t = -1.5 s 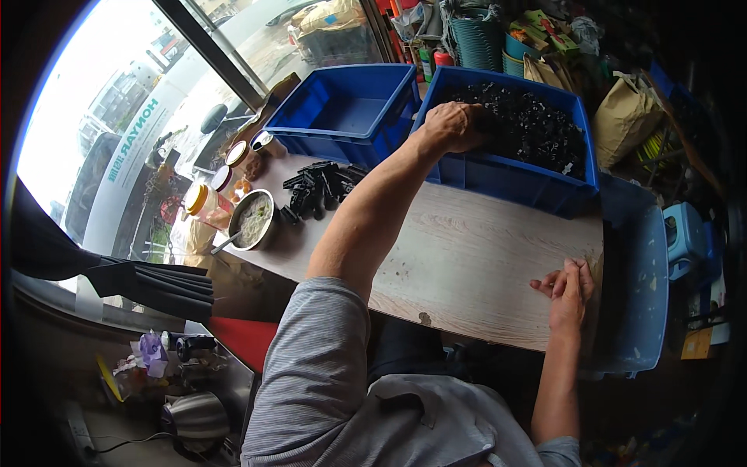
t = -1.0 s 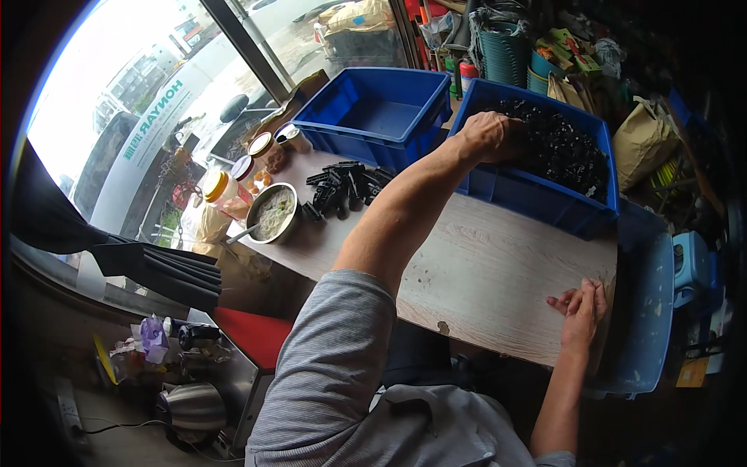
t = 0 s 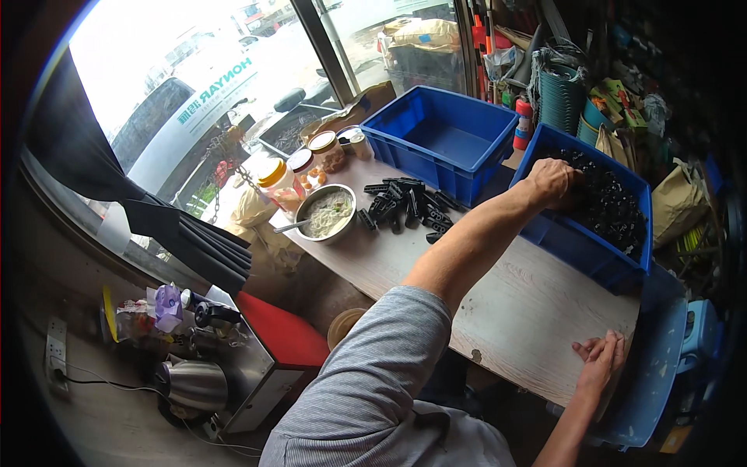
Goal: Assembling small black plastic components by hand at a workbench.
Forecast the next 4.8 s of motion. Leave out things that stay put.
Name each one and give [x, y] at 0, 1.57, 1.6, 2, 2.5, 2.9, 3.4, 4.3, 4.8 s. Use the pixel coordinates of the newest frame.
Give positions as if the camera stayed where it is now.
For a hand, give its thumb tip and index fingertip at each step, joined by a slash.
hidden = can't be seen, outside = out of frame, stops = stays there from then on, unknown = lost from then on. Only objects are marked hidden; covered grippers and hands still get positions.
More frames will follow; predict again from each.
handful of small black plastic clips: hidden hidden hidden [572, 173] [576, 167] [564, 257] [550, 279] [543, 272] [543, 272]
small black plastic clip: hidden hidden hidden hidden hidden hidden hidden [511, 269] [538, 319]
left hand: [577, 197]/[572, 185] [582, 170]/[573, 164] [582, 172]/[572, 165] [580, 174]/[572, 167] [585, 165]/[580, 160] [569, 261]/[573, 249] [552, 272]/[548, 254] [514, 294]/[518, 286] [539, 308]/[539, 316]
right hand: [614, 330]/[603, 344] [614, 335]/[604, 345] [615, 335]/[605, 345] [612, 335]/[604, 342] [613, 335]/[604, 342] [612, 335]/[605, 341] [612, 337]/[605, 341] [611, 332]/[604, 341] [546, 317]/[545, 316]

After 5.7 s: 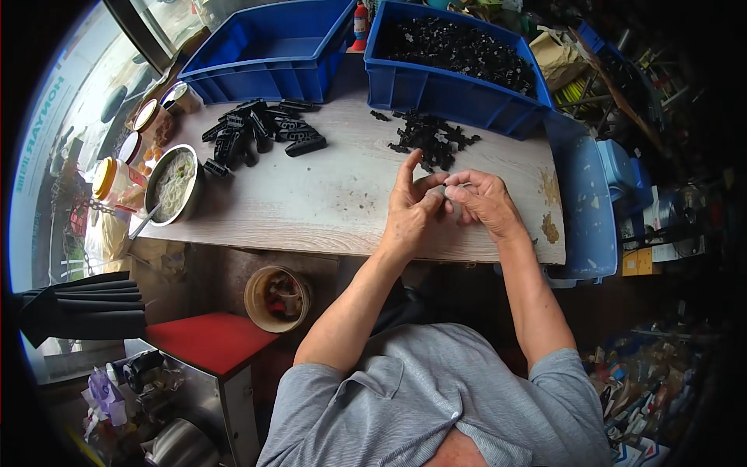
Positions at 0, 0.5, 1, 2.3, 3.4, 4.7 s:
oblong black plastic housing: [306, 147] [306, 147] [329, 156] [426, 194] [453, 188] hidden
left hand: [439, 192]/[419, 154] [336, 140]/[327, 134] [323, 164]/[314, 158] [422, 190]/[422, 190] [396, 151]/[390, 139] [334, 145]/[325, 128]
right hand: [452, 188]/[447, 182] [458, 188]/[461, 192] [460, 182]/[461, 186] [435, 184]/[435, 185] [473, 179]/[477, 200] [443, 181]/[440, 183]

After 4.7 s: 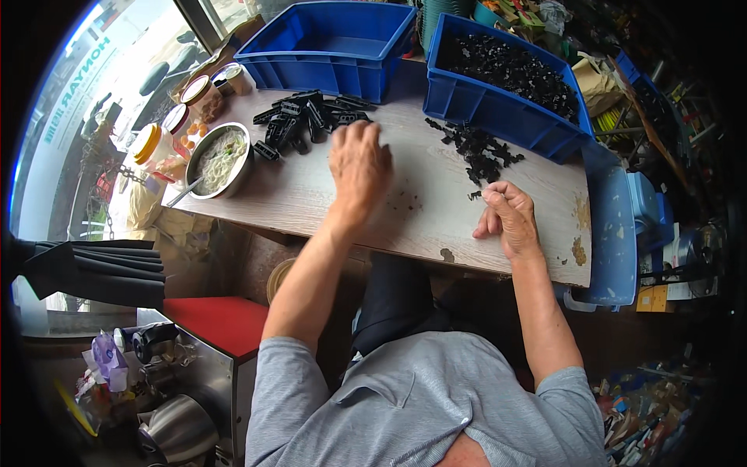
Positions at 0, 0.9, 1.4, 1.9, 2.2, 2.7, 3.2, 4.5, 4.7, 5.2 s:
oblong black plastic housing: [354, 119] [384, 123] [401, 140] [442, 181] [468, 193] [477, 197] [472, 198] hidden hidden hidden
small black plastic clip: hidden hidden hidden hidden hidden hidden hidden [461, 167] [471, 186] [471, 187]
left hand: [386, 145]/[380, 128] [365, 140]/[369, 120] [394, 151]/[388, 142] [433, 185]/[431, 176] [471, 201]/[468, 189] [474, 189]/[473, 191] [463, 188]/[462, 191] [452, 163]/[451, 167] [469, 184]/[468, 190] [463, 185]/[464, 188]
right hand: [488, 193]/[485, 195] [488, 193]/[486, 196] [489, 191]/[487, 192] [491, 186]/[489, 185] [490, 188]/[487, 186] [485, 192]/[484, 188] [476, 189]/[478, 207] [516, 181]/[512, 181] [479, 183]/[474, 183] [479, 185]/[476, 186]

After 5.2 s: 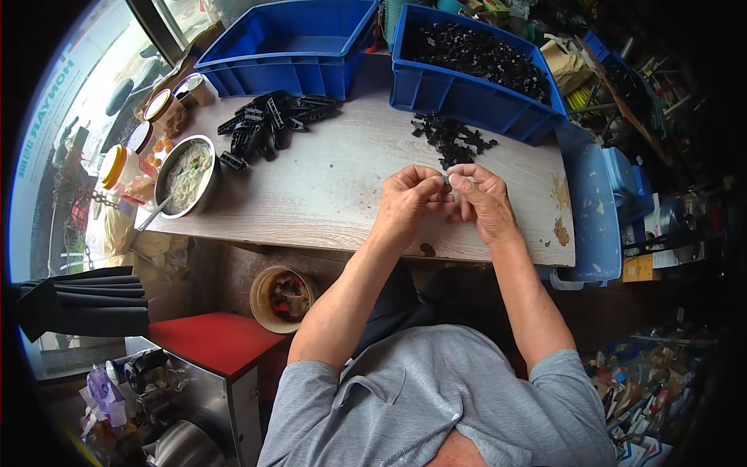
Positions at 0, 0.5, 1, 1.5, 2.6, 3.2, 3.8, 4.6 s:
oblong black plastic housing: [317, 114] [328, 114] [337, 115] [390, 145] [455, 183] [454, 191] [539, 179] hidden
left hand: [439, 177]/[440, 180] [327, 125]/[324, 106] [334, 123]/[323, 118] [389, 154]/[382, 147] [450, 180]/[448, 182] [443, 183]/[445, 184] [409, 130]/[413, 119] [413, 145]/[417, 134]
right hand: [455, 175]/[452, 177] [459, 177]/[457, 180] [462, 178]/[461, 181] [469, 175]/[467, 175] [463, 174]/[461, 182] [459, 175]/[463, 197] [551, 175]/[548, 197] [540, 175]/[533, 182]

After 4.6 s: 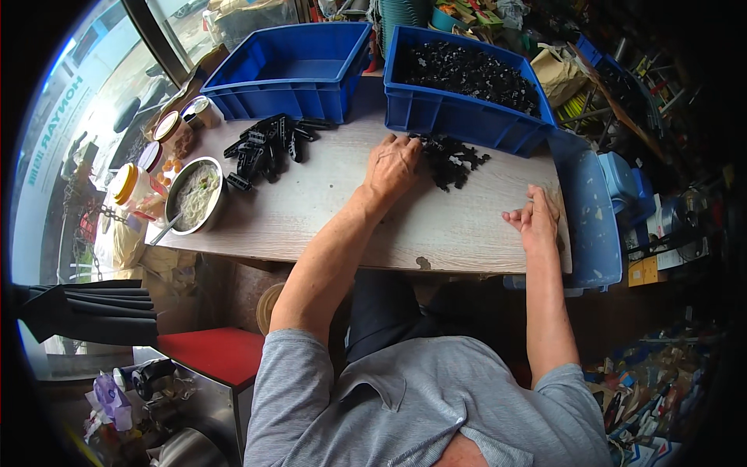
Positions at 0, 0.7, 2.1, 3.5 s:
oblong black plastic housing: [306, 134] [306, 134] [340, 152] [431, 202]
small black plastic clip: hidden [418, 147] [449, 193] [444, 195]
left hand: [409, 164]/[412, 152] [413, 154]/[416, 148] [348, 173]/[346, 164] [443, 203]/[440, 198]
right hand: [532, 186]/[526, 193] [496, 183]/[496, 191] [459, 188]/[459, 193] [451, 193]/[449, 193]

